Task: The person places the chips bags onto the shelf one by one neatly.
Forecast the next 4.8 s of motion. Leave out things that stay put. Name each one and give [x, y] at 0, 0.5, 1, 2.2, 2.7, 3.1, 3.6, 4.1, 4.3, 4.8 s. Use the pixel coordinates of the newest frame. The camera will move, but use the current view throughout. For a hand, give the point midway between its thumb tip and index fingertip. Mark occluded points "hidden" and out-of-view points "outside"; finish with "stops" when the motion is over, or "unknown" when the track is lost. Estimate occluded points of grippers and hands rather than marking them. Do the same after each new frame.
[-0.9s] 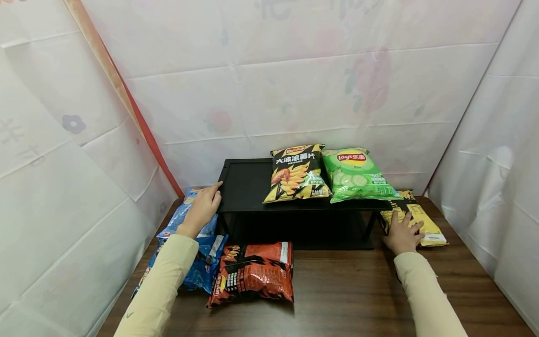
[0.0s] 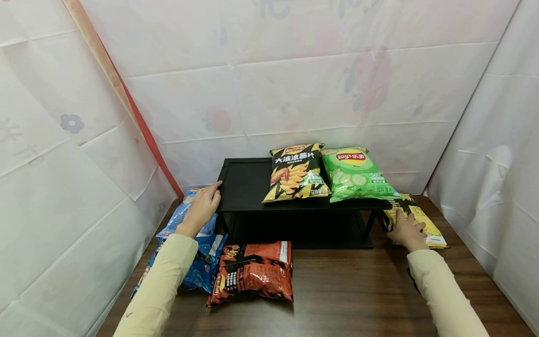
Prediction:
black and yellow chips bag: [414, 223] [410, 224] [407, 226] [402, 213] [408, 213] [412, 214] [414, 215] [415, 216] [415, 218] [415, 225]
right hand: [388, 223] [394, 220] [396, 216] [404, 209] [413, 209] [421, 207] [422, 206] [425, 211] [425, 212] [427, 222]

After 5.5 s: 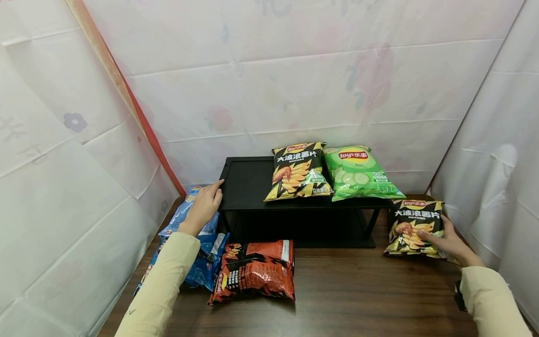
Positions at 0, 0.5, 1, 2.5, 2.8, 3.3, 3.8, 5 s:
black and yellow chips bag: [416, 227] [416, 230] [415, 230] [416, 228] [418, 228] [419, 230] [422, 237] [426, 259]
right hand: [428, 223] [425, 226] [424, 225] [424, 220] [426, 220] [428, 221] [431, 226] [437, 240]

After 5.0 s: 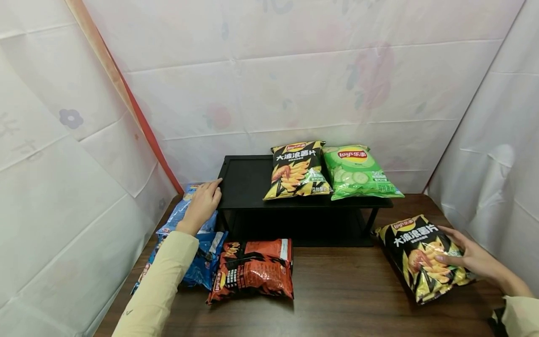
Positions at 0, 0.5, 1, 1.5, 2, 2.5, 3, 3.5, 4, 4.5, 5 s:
black and yellow chips bag: [424, 257] [422, 260] [416, 263] [407, 268] [400, 272] [396, 274] [395, 275] [392, 276] [386, 275] [375, 270] [367, 259]
right hand: [435, 239] [434, 244] [428, 247] [416, 248] [405, 252] [402, 246] [397, 245] [394, 249] [388, 246] [379, 241] [377, 233]

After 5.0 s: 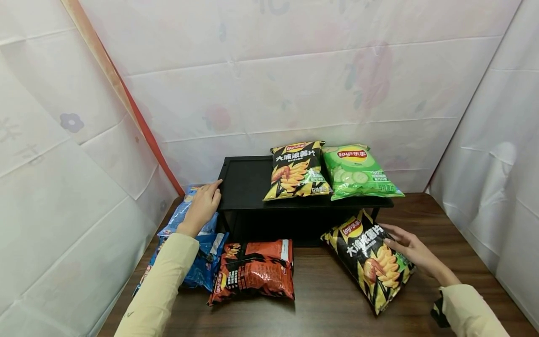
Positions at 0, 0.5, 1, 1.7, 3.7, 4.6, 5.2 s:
black and yellow chips bag: [368, 259] [360, 249] [353, 245] [351, 246] [345, 241] [343, 228] [343, 222]
right hand: [377, 233] [370, 226] [362, 222] [358, 230] [344, 250] [339, 233] [339, 224]

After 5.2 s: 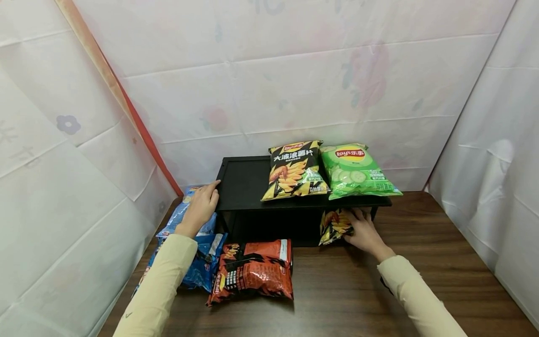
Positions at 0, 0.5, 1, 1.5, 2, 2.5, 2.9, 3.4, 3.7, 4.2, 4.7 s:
right hand: [337, 223] [337, 220] [338, 219] [336, 223] [329, 222] [312, 225] [290, 237] [260, 263] [250, 275] [247, 283] [248, 283]

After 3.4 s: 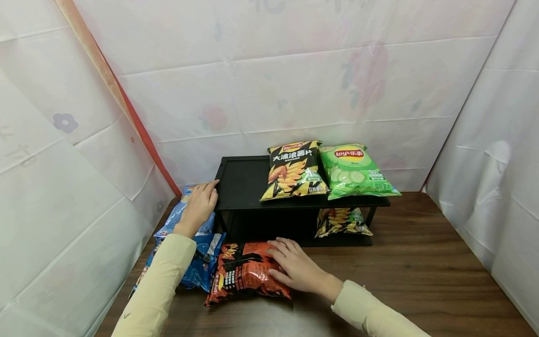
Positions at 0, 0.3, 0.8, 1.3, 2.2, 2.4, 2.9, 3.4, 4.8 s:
red and black chips bag: [252, 270] [252, 270] [252, 270] [251, 270] [251, 269] [251, 268] [251, 267] [251, 264] [263, 251]
right hand: [259, 263] [249, 275] [246, 283] [247, 282] [249, 275] [250, 275] [253, 267] [252, 260] [263, 236]

